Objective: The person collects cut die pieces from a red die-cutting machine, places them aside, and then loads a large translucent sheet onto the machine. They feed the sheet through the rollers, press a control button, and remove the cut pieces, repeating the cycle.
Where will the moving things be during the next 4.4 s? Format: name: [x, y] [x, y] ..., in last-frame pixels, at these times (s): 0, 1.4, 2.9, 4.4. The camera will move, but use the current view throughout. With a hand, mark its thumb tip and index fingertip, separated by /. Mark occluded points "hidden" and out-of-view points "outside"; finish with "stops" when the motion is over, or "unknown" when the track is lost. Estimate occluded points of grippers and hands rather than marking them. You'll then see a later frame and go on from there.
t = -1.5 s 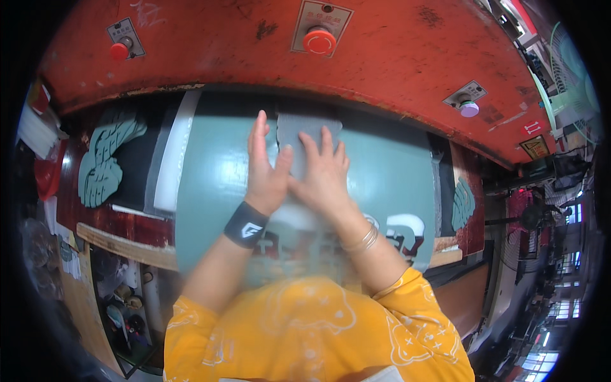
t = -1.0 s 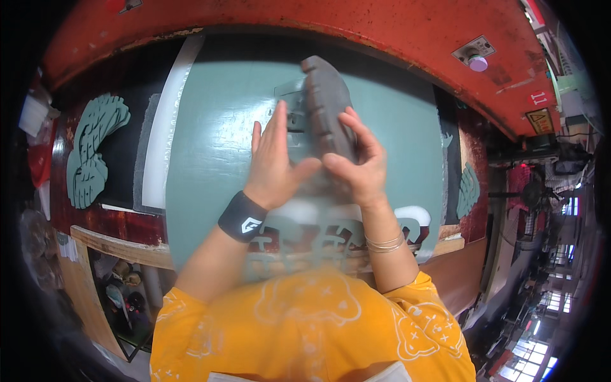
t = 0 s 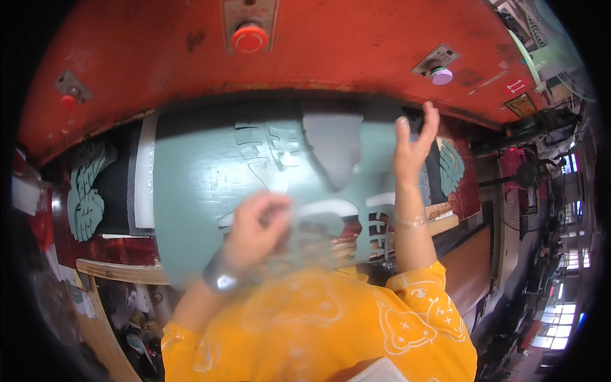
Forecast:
grey cutting die: [333, 146] [333, 146] [393, 159] hidden
large green sheet: [282, 186] [292, 160] [302, 202] [271, 216]
wood-edged sliding press table: [119, 251] [115, 200] [140, 280] [129, 296]
left hand: [290, 222]/[287, 204] [309, 196]/[305, 195] [335, 218]/[324, 169] [329, 245]/[324, 243]
right hand: [400, 121]/[425, 104] [359, 190]/[354, 168] [380, 191]/[388, 168] [394, 230]/[398, 219]

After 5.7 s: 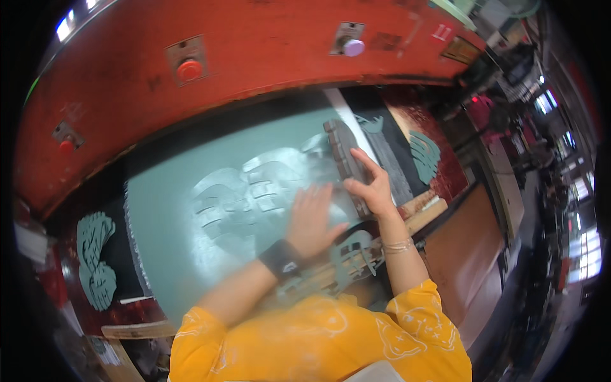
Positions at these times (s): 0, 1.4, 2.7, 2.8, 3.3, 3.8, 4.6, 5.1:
grey cutting die: [347, 164] [401, 167] stops
large green sheet: [258, 205] [258, 205] [258, 205] [258, 205] [258, 205] [260, 205] [249, 209] [241, 214]
bunch of green cut pieces: hidden [333, 165] [255, 138] [262, 146] [276, 151] [210, 118] [233, 209] [193, 165]
left hand: [342, 226]/[328, 185] [334, 140]/[342, 143] [230, 118]/[253, 114] [242, 122]/[264, 119] [266, 131]/[286, 131] [160, 89]/[185, 78] [245, 255]/[258, 236] [165, 156]/[179, 139]
right hand: [349, 183]/[355, 152] [345, 164]/[355, 169] [329, 167]/[341, 162] [295, 165]/[311, 159] [286, 151]/[294, 151] [316, 165]/[314, 170] [314, 165]/[311, 172] [237, 182]/[241, 157]

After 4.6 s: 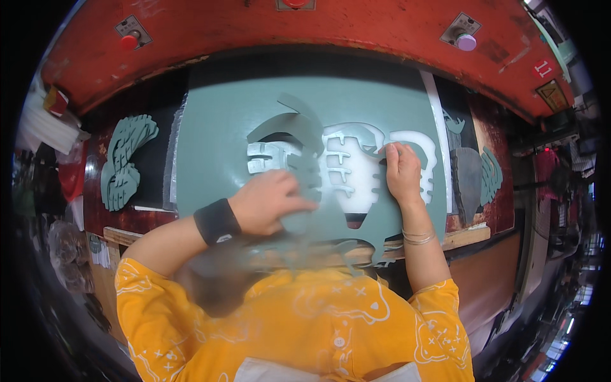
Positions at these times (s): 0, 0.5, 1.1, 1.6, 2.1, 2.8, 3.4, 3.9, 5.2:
grey cutting die: [467, 181] [467, 181] [467, 181] [467, 181] [467, 181] [464, 172] [469, 167] [277, 96] [285, 137]
large green sheet: [305, 167] [304, 172] [298, 166] [275, 161] [273, 164] [318, 158] [296, 156] [286, 164] [307, 188]
bunch of green cut pieces: [291, 162] [253, 106] [188, 79] [67, 167] [109, 149] stops
wood-edged sliding press table: [138, 220] [138, 220] [138, 220] [138, 220] [138, 220] [138, 220] [138, 220] [138, 220] [132, 209]
left hand: [287, 214]/[309, 199] [235, 85]/[257, 72] [149, 49]/[175, 32] [52, 136]/[60, 140] [163, 145]/[142, 124] [250, 171]/[236, 136] [259, 168]/[243, 134] [264, 173]/[246, 141] [307, 230]/[300, 224]
right hand: [390, 146]/[383, 152] [312, 137]/[324, 112] [338, 135]/[342, 142] [347, 138]/[349, 145] [404, 145]/[410, 129] [459, 188]/[475, 173] [465, 178]/[470, 155] [279, 134]/[286, 96] [473, 67]/[501, 69]

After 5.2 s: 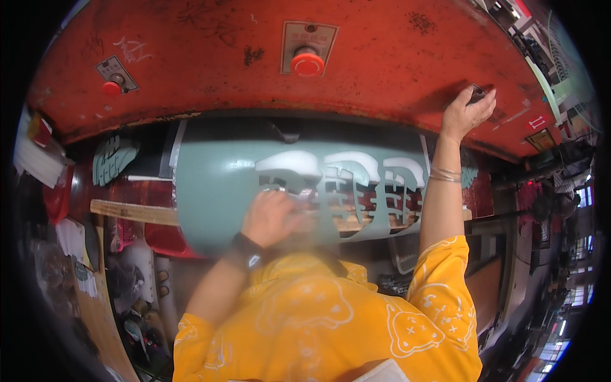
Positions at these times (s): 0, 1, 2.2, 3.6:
grey cutting die: [285, 130] hidden [325, 163] [339, 154]
large green sheet: [301, 177] [299, 169] [299, 202] [299, 202]
wood-edged sliding press table: [134, 194] [133, 186] [145, 278] [145, 278]
left hand: [301, 217]/[294, 211] [307, 194]/[302, 194] [270, 202]/[258, 180] [306, 240]/[302, 234]
right hand: [468, 89]/[495, 94] [366, 205]/[373, 191] [336, 195]/[332, 159] [467, 114]/[491, 115]

